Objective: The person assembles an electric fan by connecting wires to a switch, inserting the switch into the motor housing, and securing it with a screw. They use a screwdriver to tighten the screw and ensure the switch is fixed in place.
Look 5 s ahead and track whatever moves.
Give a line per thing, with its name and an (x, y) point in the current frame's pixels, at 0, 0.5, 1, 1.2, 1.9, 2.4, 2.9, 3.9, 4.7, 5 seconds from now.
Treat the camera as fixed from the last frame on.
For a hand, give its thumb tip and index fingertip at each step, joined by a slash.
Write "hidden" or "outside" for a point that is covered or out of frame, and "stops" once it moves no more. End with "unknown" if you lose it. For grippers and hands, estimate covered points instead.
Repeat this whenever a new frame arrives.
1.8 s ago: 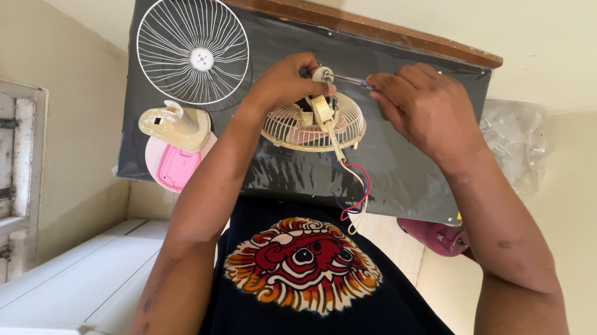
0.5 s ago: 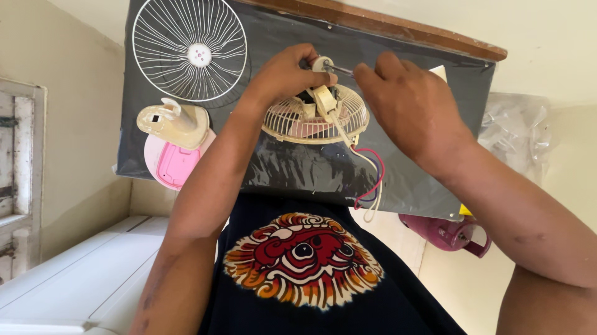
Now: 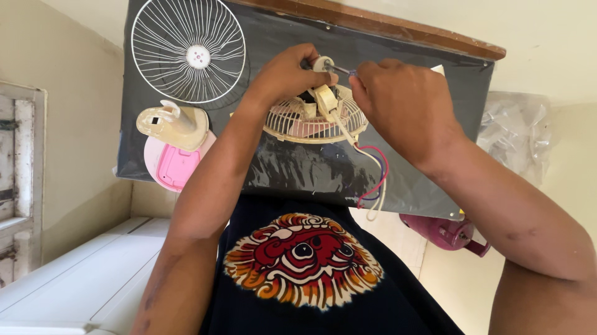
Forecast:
purple-handled screwdriver: (350, 73) (351, 75) (358, 70) (357, 73) (350, 72) (346, 68) (352, 72) (347, 62) (354, 71) (340, 65)
right hand: (354, 82)/(373, 86) (364, 83)/(374, 75) (366, 81)/(379, 75) (366, 84)/(378, 75) (360, 84)/(369, 72) (374, 99)/(371, 79) (364, 85)/(375, 75) (354, 82)/(363, 65) (355, 87)/(372, 68) (364, 99)/(358, 80)

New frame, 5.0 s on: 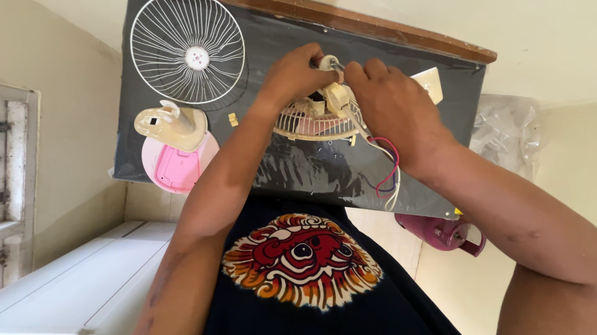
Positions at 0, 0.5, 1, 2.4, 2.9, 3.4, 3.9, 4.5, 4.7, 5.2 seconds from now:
cream fan head with motor and wires: (321, 104) (321, 105) (319, 106) (322, 112) (320, 112) (319, 115) (323, 126) (313, 135) (313, 132) (318, 130)
purple-handled screwdriver: (342, 69) (351, 70) (358, 81) (343, 76) (353, 83) (343, 84) (355, 111) (363, 168) (357, 179) (350, 178)
left hand: (337, 78)/(320, 66) (339, 81)/(320, 71) (338, 79)/(318, 70) (341, 86)/(323, 74) (343, 89)/(324, 75) (340, 92)/(323, 79) (343, 108)/(326, 91) (337, 147)/(326, 123) (333, 156)/(322, 138) (336, 159)/(323, 139)
right hand: (366, 102)/(360, 83) (369, 89)/(368, 75) (360, 90)/(378, 85) (366, 107)/(358, 91) (359, 88)/(371, 86) (366, 117)/(357, 102) (360, 123)/(368, 123) (357, 165)/(367, 166) (355, 181)/(363, 182) (349, 185)/(358, 181)

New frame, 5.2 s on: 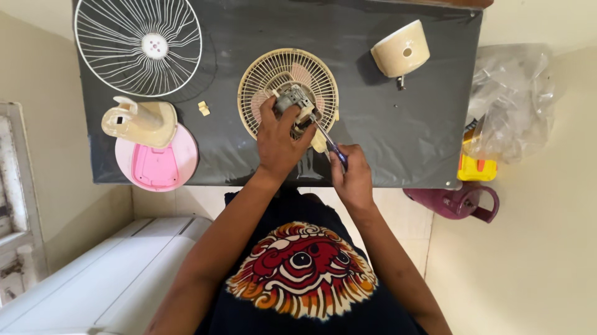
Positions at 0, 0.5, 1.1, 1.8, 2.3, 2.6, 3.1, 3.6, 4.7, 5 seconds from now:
purple-handled screwdriver: (332, 145) (333, 140) (334, 135) (332, 132) stops
left hand: (314, 127)/(297, 107) (311, 120)/(291, 85) (311, 119)/(287, 83) (313, 120)/(284, 86) stops
right hand: (332, 153)/(340, 147) (335, 145)/(339, 141) (338, 143)/(342, 134) (339, 136)/(338, 137) (337, 136)/(340, 132) (340, 133)/(341, 133) (336, 135)/(336, 126) (337, 141)/(341, 130) (337, 136)/(339, 125) (337, 135)/(335, 135)

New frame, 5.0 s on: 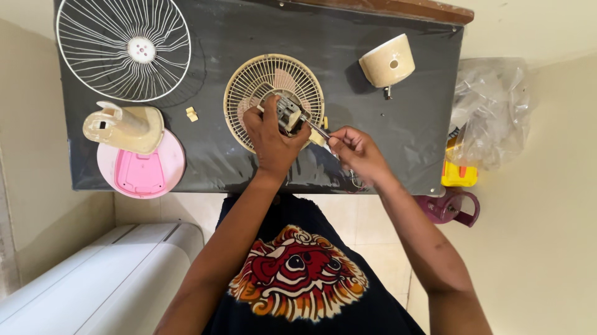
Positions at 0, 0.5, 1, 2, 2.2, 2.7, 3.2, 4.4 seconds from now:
right hand: (329, 141)/(328, 141) (336, 143)/(339, 135) (337, 147)/(342, 134) (334, 144)/(335, 129) (337, 138)/(336, 131) (333, 141)/(338, 130) (333, 136)/(337, 132) (327, 146)/(330, 136)

